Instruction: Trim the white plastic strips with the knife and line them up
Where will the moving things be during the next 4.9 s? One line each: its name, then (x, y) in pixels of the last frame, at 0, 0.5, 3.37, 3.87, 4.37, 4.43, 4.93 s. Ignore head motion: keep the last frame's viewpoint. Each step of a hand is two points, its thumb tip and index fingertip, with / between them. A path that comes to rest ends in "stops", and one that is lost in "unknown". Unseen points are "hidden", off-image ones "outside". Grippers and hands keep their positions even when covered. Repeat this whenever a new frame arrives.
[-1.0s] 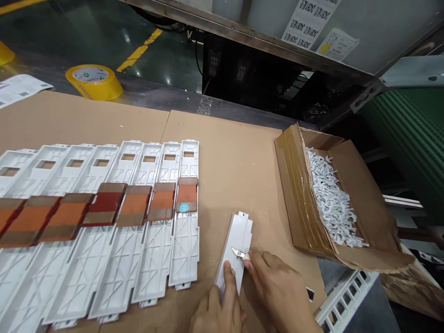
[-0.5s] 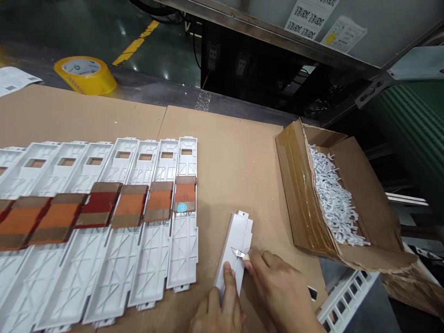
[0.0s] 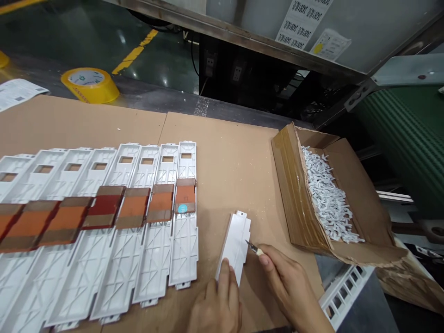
white plastic strip: (232, 259) (182, 298) outside outside hidden outside outside
small trimming knife: (256, 250) (276, 280) hidden hidden hidden hidden hidden
left hand: (230, 296)/(232, 269) (167, 276)/(199, 255) outside unknown
right hand: (263, 257)/(253, 252) (274, 295)/(260, 267) unknown

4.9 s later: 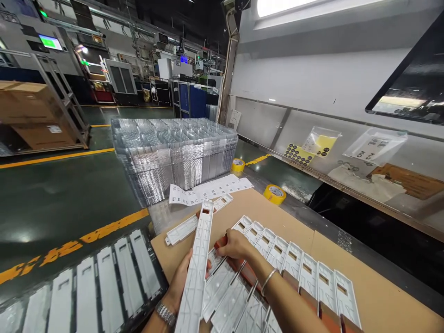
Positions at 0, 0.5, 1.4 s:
white plastic strip: (196, 270) (207, 278) (247, 298)
reddish-brown weight block: (221, 243) (226, 263) (244, 332)
left hand: (197, 248)/(210, 263) (202, 261)/(209, 256) outside/(236, 303)
right hand: (219, 243)/(222, 243) (224, 288)/(231, 237) (258, 289)/(269, 260)

